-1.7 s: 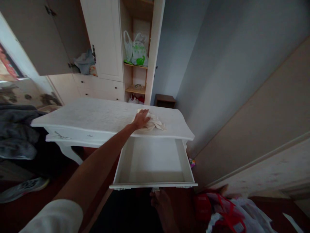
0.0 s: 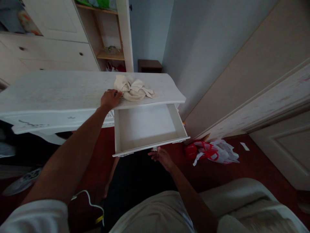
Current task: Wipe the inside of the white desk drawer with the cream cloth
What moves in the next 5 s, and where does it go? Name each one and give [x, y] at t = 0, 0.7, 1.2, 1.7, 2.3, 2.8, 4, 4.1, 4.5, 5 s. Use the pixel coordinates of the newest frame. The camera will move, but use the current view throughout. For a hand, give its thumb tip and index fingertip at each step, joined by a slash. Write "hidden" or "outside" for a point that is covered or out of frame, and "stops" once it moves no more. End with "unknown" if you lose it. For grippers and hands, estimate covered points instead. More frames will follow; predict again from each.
white desk drawer: [149, 129] [148, 123] [143, 112] [143, 111] [136, 100] stops
cream cloth: [133, 89] [133, 89] [133, 89] [133, 89] [133, 89] [127, 88] [125, 91] [131, 91] [127, 96] [118, 115]
left hand: [121, 92]/[119, 95] [122, 91]/[120, 98] [120, 90]/[120, 98] [122, 92]/[121, 98] [115, 95]/[116, 92] [111, 95]/[115, 93] [96, 83]/[106, 87] [102, 82]/[110, 89] [100, 98]/[123, 99] [109, 107]/[114, 110]
right hand: [158, 147]/[152, 152] [157, 132]/[151, 137] [149, 113]/[145, 119] [148, 107]/[144, 114] [161, 95]/[160, 97] [117, 91]/[119, 67] [121, 93]/[121, 79] [126, 85]/[131, 76] [122, 89]/[129, 81] [132, 100]/[128, 90]

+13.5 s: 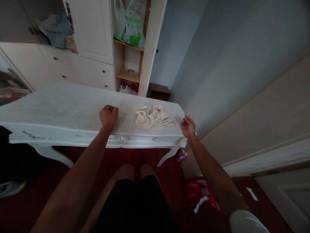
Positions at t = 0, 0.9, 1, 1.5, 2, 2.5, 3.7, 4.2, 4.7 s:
white desk drawer: [155, 139] [155, 139] [154, 141] [155, 142] [157, 148] [158, 158] [160, 172] [159, 173] [156, 174]
left hand: [115, 109]/[116, 110] [115, 110]/[116, 110] [115, 110]/[116, 110] [114, 110]/[115, 110] [114, 110]/[115, 110] [113, 110]/[115, 109] [115, 111]/[116, 112] [118, 113]/[118, 114] [119, 114]/[120, 114]
right hand: [184, 117]/[187, 116] [159, 138]/[154, 143] [158, 138]/[153, 141] [156, 140]/[156, 142] [158, 154]/[156, 159] [159, 173]/[155, 179] [161, 200]/[158, 207] [158, 204]/[154, 208] outside

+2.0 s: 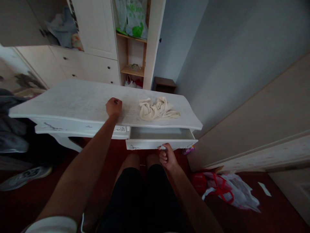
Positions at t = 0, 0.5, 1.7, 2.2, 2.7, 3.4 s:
white desk drawer: [161, 138] [161, 146] [163, 157] [162, 158] [159, 159] [159, 159]
left hand: [119, 102]/[120, 102] [119, 102]/[120, 102] [120, 104]/[121, 104] [123, 105]/[124, 106] stops
right hand: [163, 144]/[160, 148] [163, 161]/[159, 166] [165, 185]/[162, 191] [163, 187]/[159, 191] [175, 216]/[168, 225] [157, 108]/[167, 98]

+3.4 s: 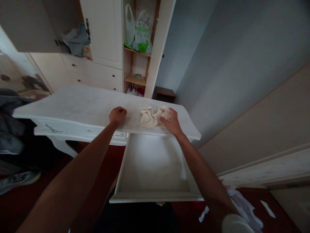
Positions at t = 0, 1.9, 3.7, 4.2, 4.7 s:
cream cloth: [155, 116] [156, 146] [142, 176] [181, 177] [174, 155]
right hand: [157, 116]/[167, 107] [160, 137]/[163, 134] [144, 187]/[132, 190] [185, 185]/[174, 186] [176, 149]/[169, 145]

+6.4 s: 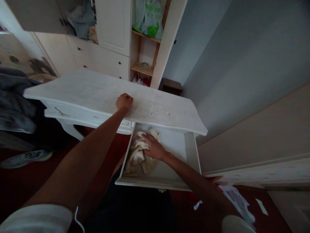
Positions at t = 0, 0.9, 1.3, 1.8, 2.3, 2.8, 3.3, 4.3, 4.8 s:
cream cloth: [142, 153] [163, 144] [172, 140] [148, 136] [141, 145] [124, 171] [158, 175] [184, 143] [168, 142]

